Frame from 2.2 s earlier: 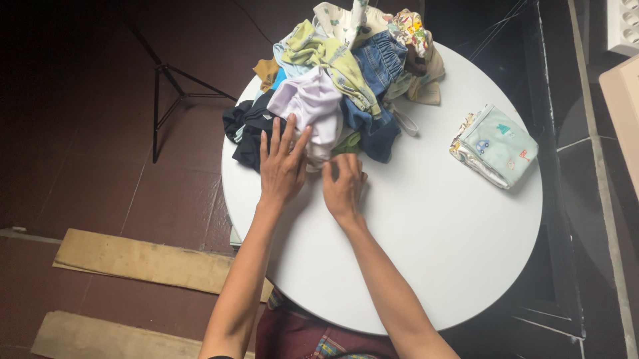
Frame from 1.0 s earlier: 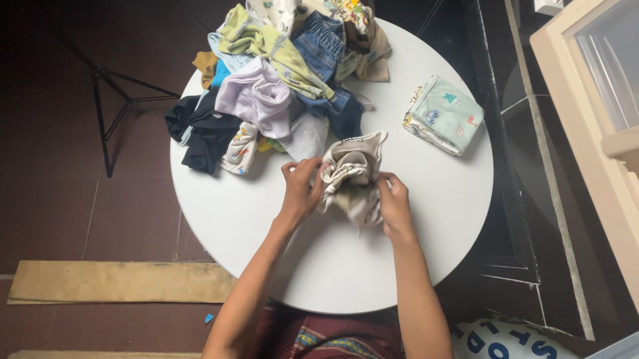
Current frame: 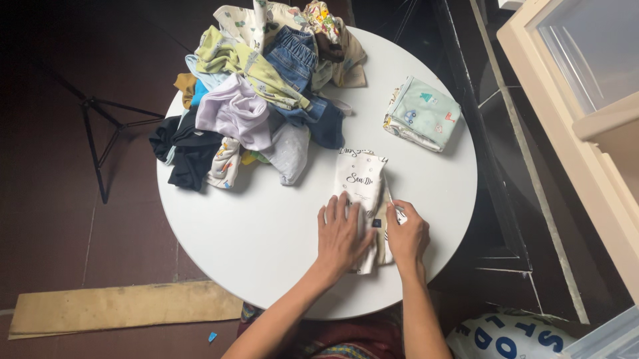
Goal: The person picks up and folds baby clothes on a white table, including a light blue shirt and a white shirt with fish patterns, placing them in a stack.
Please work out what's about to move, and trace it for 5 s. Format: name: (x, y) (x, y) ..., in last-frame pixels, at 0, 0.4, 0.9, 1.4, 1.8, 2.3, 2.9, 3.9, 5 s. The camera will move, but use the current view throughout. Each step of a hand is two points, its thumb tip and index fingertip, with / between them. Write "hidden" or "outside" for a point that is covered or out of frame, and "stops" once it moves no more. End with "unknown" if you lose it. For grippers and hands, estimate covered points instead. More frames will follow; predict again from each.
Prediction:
white fish-print baby shirt with khaki vest: (363, 204) (372, 209) (380, 206) (360, 212) (357, 213) (351, 205) (359, 209) (375, 210) (371, 208)
left hand: (372, 230)/(355, 203) (355, 219)/(350, 214) (351, 213)/(349, 203) (343, 209)/(344, 196) (335, 225)/(336, 195) (353, 244)/(338, 208) (341, 191)/(338, 167) (362, 245)/(344, 216) (339, 228)/(325, 200)
right hand: (389, 207)/(395, 205) (402, 209)/(418, 200) (360, 223)/(361, 210) (343, 240)/(340, 237) (363, 225)/(376, 209) (357, 202)/(365, 173) (374, 220)/(388, 195) (397, 184)/(378, 165) (353, 196)/(369, 166)

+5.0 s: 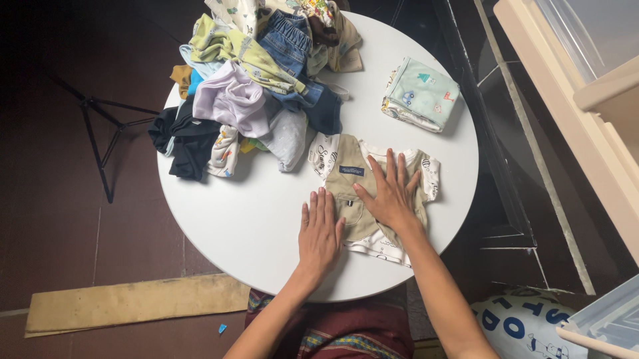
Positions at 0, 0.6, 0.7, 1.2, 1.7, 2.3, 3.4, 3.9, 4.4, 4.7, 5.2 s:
left hand: (342, 220)/(327, 193) (326, 221)/(323, 196) (326, 217)/(321, 194) (324, 191)/(320, 170) (340, 182)/(322, 159) (305, 172)/(293, 152) (342, 183)/(333, 157) (343, 190)/(332, 165) (409, 196)/(403, 168) (421, 193)/(413, 168) (418, 195)/(417, 166)
right hand: (355, 188)/(370, 157) (341, 190)/(346, 166) (341, 191)/(344, 164) (340, 192)/(354, 161) (344, 193)/(351, 165) (315, 180)/(304, 158) (386, 173)/(393, 159) (422, 174)/(431, 162) (448, 169)/(450, 163) (466, 173)/(467, 164) (424, 172)/(433, 156)

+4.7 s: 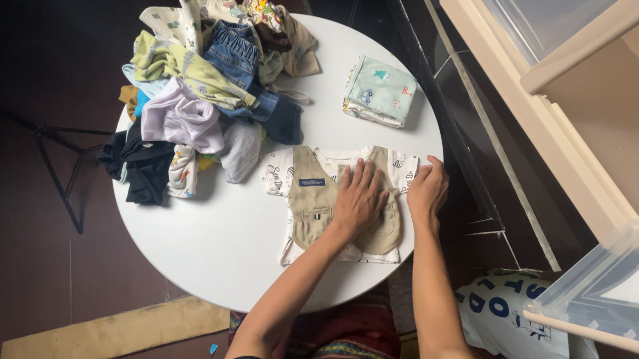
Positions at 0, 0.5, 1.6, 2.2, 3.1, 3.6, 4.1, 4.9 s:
left hand: (386, 191)/(375, 167) (383, 194)/(379, 165) (378, 236)/(382, 201) (359, 206)/(351, 176) (311, 185)/(286, 159) (369, 190)/(356, 160) (395, 186)/(396, 162) (392, 187)/(393, 152)
right hand: (427, 166)/(428, 157) (387, 170)/(394, 153) (380, 171)/(389, 144) (382, 174)/(391, 148) (397, 168)/(402, 150) (400, 167)/(413, 158) (403, 167)/(407, 158) (410, 175)/(411, 151)

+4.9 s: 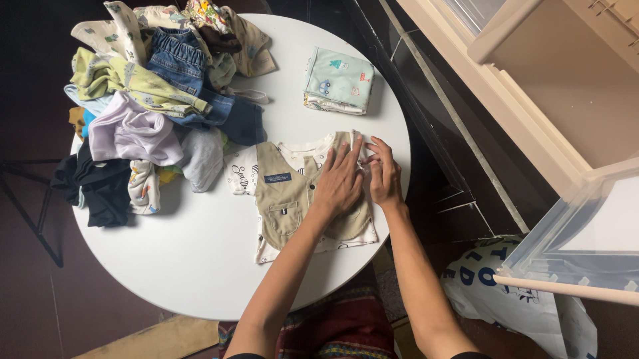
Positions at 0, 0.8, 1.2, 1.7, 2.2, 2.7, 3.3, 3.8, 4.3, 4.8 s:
white fish-print baby shirt with khaki vest: (315, 196) (314, 195) (314, 194) (311, 195) (307, 201) (276, 210) (269, 211) stops
left hand: (359, 176)/(355, 139) (356, 168)/(348, 139) (356, 172)/(351, 153) (371, 230)/(363, 222) (338, 240)/(334, 215) (278, 261)/(285, 237) (260, 264)/(255, 251) (257, 261)/(252, 263) (249, 265)/(245, 261) (252, 264)/(246, 264)
right hand: (375, 160)/(374, 137) (370, 159)/(365, 154) (362, 160)/(363, 151) (372, 151)/(377, 146) (368, 149)/(371, 143) (293, 145)/(295, 138) (234, 177)/(237, 167) (257, 211)/(243, 206) (255, 218)/(250, 214) (255, 220)/(241, 190)

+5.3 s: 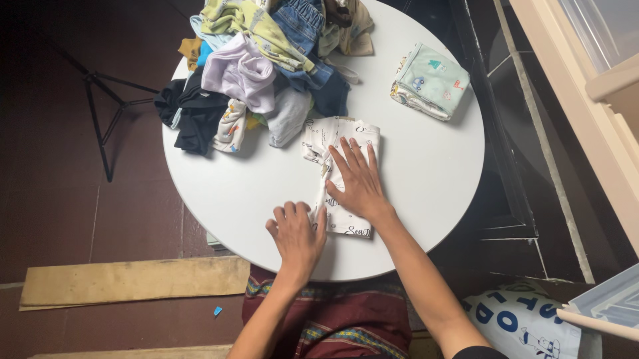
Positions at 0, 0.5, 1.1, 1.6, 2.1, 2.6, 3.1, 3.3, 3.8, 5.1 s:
left hand: (323, 211)/(308, 212) (319, 147)/(306, 153) (310, 149)/(301, 150) (325, 162)/(319, 143) (363, 194)/(343, 170) (328, 209)/(329, 180) (324, 214)/(318, 201) (320, 213)/(315, 199) (320, 214)/(317, 204) (373, 208)/(361, 181)
right hand: (328, 184)/(332, 146) (327, 186)/(329, 148) (328, 184)/(323, 151) (352, 149)/(343, 133) (332, 152)/(328, 131) (328, 154)/(327, 130) (331, 210)/(321, 197) (324, 207)/(323, 197) (321, 210)/(322, 162) (351, 146)/(343, 132)

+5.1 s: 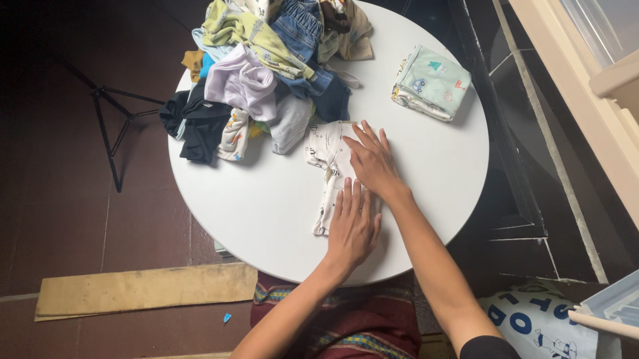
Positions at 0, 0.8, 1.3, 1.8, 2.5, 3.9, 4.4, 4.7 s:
left hand: (378, 215)/(365, 188) (342, 186)/(331, 171) (313, 148)/(301, 152) (316, 152)/(306, 153) (309, 157)/(301, 149) (310, 150)/(304, 138) (310, 152)/(302, 142) (308, 155)/(303, 142)
right hand: (353, 153)/(345, 139) (334, 163)/(339, 133) (334, 165)/(335, 141) (334, 165)/(338, 141) (330, 169)/(334, 142) (317, 219)/(337, 209) (309, 223)/(324, 205) (334, 207)/(331, 201)

